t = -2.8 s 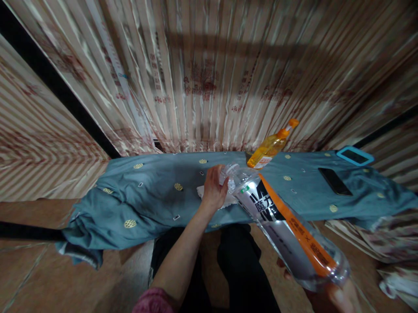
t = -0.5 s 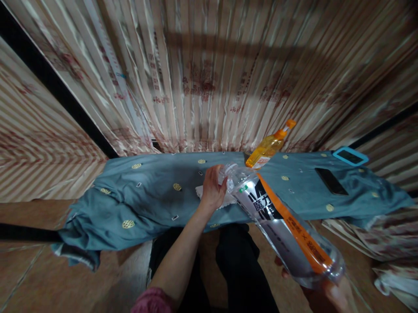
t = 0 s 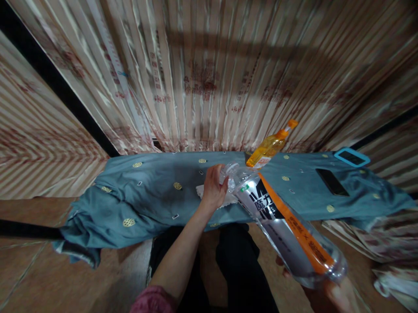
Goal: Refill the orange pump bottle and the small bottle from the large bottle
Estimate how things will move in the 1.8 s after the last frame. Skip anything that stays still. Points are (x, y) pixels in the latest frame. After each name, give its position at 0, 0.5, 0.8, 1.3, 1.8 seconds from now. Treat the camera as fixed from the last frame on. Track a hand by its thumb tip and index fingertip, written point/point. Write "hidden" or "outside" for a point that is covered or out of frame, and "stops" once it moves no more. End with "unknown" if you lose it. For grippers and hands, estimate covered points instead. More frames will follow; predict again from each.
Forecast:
right hand: (325, 271)/(298, 233) (335, 277)/(300, 233) (329, 281)/(300, 234) (322, 275)/(296, 238) (314, 274)/(299, 240)

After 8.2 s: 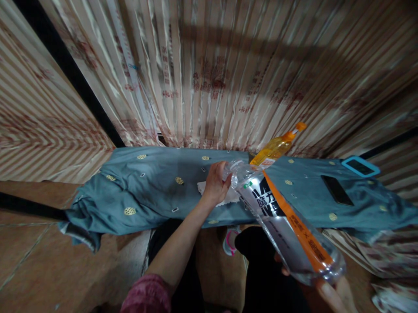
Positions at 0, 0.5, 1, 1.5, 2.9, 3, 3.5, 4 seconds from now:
right hand: (310, 269)/(294, 244) (315, 265)/(298, 237) (315, 264)/(300, 234) (314, 265)/(300, 236) (313, 264)/(301, 233) (314, 265)/(301, 234) (314, 264)/(297, 237) (314, 263)/(299, 241)

